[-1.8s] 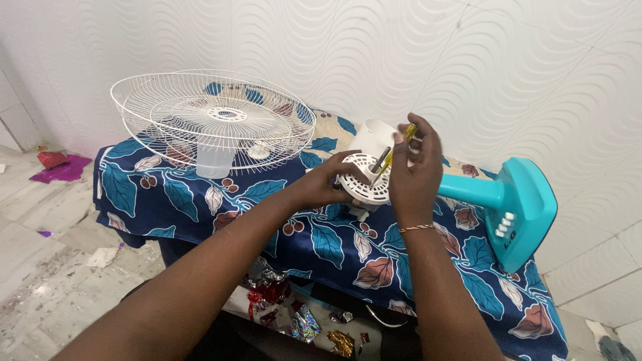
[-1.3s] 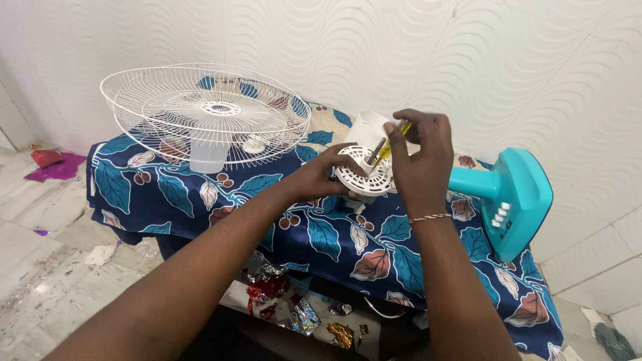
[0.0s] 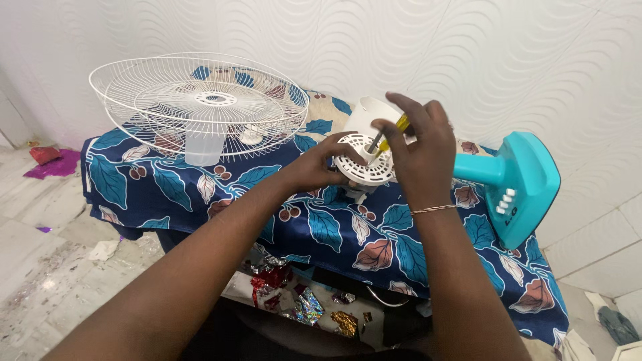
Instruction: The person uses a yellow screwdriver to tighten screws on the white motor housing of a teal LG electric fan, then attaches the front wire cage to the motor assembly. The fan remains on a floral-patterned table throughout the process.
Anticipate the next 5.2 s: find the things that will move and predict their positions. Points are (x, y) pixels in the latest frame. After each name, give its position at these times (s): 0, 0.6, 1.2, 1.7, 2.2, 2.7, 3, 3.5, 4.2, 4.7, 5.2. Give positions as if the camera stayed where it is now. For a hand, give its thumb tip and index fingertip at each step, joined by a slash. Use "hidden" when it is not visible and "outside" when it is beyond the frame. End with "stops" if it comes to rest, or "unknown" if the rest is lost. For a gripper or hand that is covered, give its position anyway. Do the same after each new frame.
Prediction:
yellow screwdriver: (389, 138) (390, 137) (387, 138) (393, 139) (472, 181) (417, 204) (427, 198) (448, 160) (401, 150) stops
right hand: (375, 125)/(392, 99) (388, 113)/(393, 95) (392, 119)/(397, 89) (381, 123)/(397, 101) (462, 163)/(469, 176) (405, 202)/(402, 198) (415, 194)/(416, 190) (421, 158)/(418, 157) (386, 164)/(392, 165) (390, 166)/(401, 164) (388, 160)/(396, 151)

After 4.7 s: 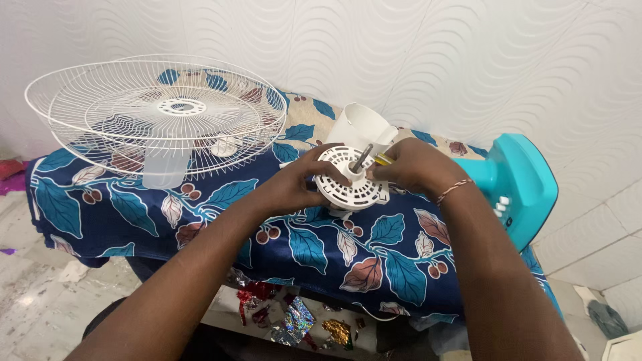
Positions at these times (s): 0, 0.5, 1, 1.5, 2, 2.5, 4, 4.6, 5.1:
yellow screwdriver: (382, 160) (384, 159) (394, 133) (388, 136) (386, 145) stops
left hand: (333, 210)/(345, 186) (333, 203)/(347, 180) (331, 201)/(346, 178) (332, 203)/(345, 178) (330, 202)/(345, 179) (332, 203)/(345, 178) (336, 208)/(347, 138) stops
right hand: (374, 178)/(386, 174) (371, 171)/(380, 159) (394, 117)/(404, 88) (387, 122)/(401, 96) (384, 119)/(395, 90) (387, 123)/(395, 95) (382, 130)/(388, 100) (382, 126)/(393, 92) (387, 118)/(394, 88)

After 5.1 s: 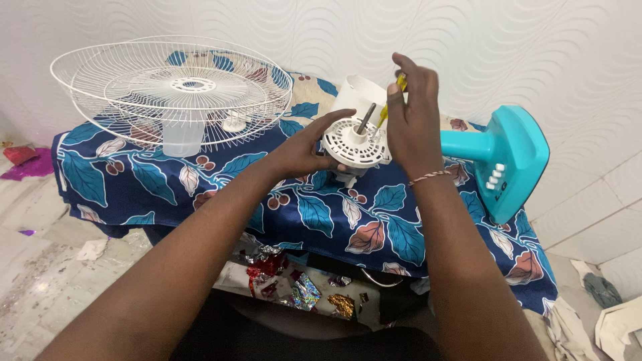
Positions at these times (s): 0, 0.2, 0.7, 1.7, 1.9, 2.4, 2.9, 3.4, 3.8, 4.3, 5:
yellow screwdriver: (387, 107) (389, 108) (391, 111) (371, 125) (370, 125) (371, 129) (372, 139) (372, 140) (371, 137) (369, 132) (370, 125)
left hand: (343, 176)/(354, 110) (343, 176)/(354, 110) (342, 172)/(338, 97) (305, 178)/(311, 173) (302, 173)/(308, 175) (302, 176)/(299, 181) (313, 127)/(309, 142) (337, 144)/(325, 145) (336, 146)/(325, 144) (335, 143)/(324, 139) (344, 133)/(341, 119)
right hand: (389, 80)/(395, 52) (376, 89)/(393, 66) (365, 107)/(383, 90) (354, 117)/(357, 115) (353, 118)/(356, 118) (353, 122)/(356, 125) (352, 131)/(354, 134) (352, 134)/(352, 134) (352, 130)/(353, 131) (349, 125)/(352, 124) (351, 118)/(365, 104)

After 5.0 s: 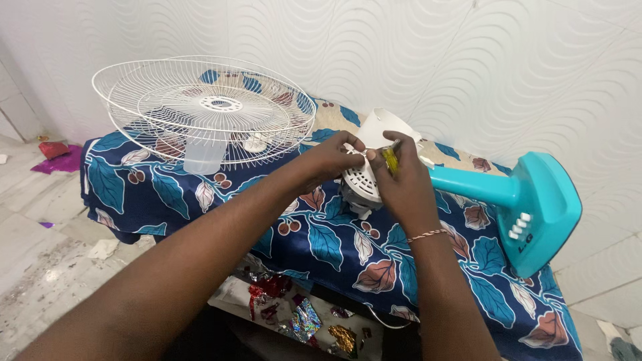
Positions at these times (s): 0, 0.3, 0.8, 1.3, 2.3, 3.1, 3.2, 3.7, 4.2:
yellow screwdriver: (390, 160) (431, 138) (406, 114) (385, 129) (380, 131) (376, 133) (378, 132) (376, 130) (380, 133)
left hand: (363, 164)/(362, 149) (364, 158)/(367, 159) (373, 183)/(364, 163) (375, 186)/(366, 157) stops
right hand: (371, 152)/(387, 139) (417, 134)/(423, 124) (414, 93)/(440, 63) (389, 113)/(411, 91) (389, 103)/(388, 83) (375, 107)/(382, 78) (371, 113)/(382, 85) (376, 110)/(380, 92) (369, 118)/(385, 88)

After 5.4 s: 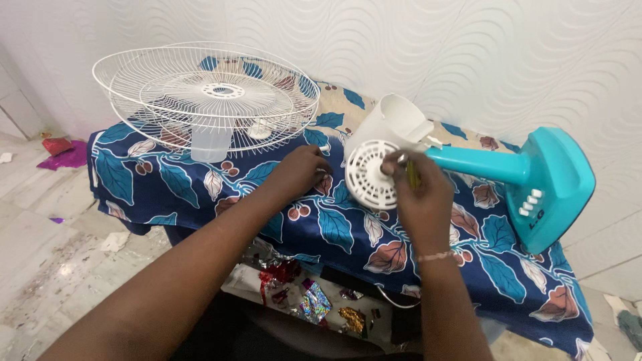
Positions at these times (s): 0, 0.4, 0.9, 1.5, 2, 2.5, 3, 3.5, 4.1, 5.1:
yellow screwdriver: (412, 173) (425, 228) (416, 208) (420, 166) (416, 155) (399, 146) (401, 140) (426, 115) (405, 176) (526, 70)
fan motor with white vented plate: (375, 175) (388, 203) (380, 197) (381, 183) (380, 178) (379, 181) (379, 176) (380, 174) (377, 175) (450, 94)
white plastic motor housing: (390, 123) (390, 123) (390, 123) (390, 123) (390, 123) (390, 123) (390, 123) (390, 123) (390, 123) (396, 49)
left hand: (323, 179)/(329, 174) (342, 164)/(339, 167) (398, 176)/(397, 168) (388, 160)/(384, 161) (376, 140)/(383, 137) (375, 140)/(380, 148) (373, 138)/(379, 145) (372, 139)/(380, 144) (378, 139)/(383, 145) (381, 156)/(372, 102)
right hand: (389, 168)/(391, 159) (401, 217)/(403, 210) (392, 195)/(395, 183) (396, 165)/(398, 152) (391, 157)/(393, 156) (382, 157)/(388, 159) (376, 156)/(386, 154) (433, 96)/(442, 68) (386, 167)/(391, 159) (492, 60)/(494, 58)

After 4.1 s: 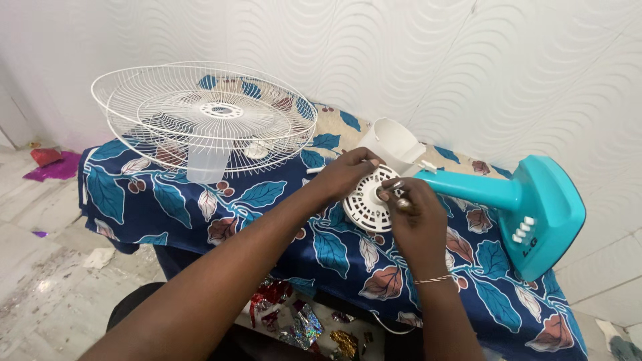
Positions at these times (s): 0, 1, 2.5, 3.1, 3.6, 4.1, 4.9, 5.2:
yellow screwdriver: (403, 204) (524, 105) (421, 124) (419, 169) (423, 164) stops
fan motor with white vented plate: (374, 200) (449, 124) (388, 137) (387, 140) (385, 137) (398, 145) stops
white plastic motor housing: (391, 145) (379, 150) (376, 155) (378, 155) (383, 152) (389, 163) stops
left hand: (376, 163)/(381, 168) (379, 179)/(371, 124) (389, 169)/(375, 115) (381, 161)/(375, 124) (386, 155)/(379, 107) (414, 132)/(399, 127) (403, 119)/(398, 128) (407, 122)/(403, 129)
right hand: (384, 194)/(389, 186) (490, 94)/(492, 92) (399, 119)/(398, 120) (398, 166)/(418, 143) (401, 167)/(413, 141) stops

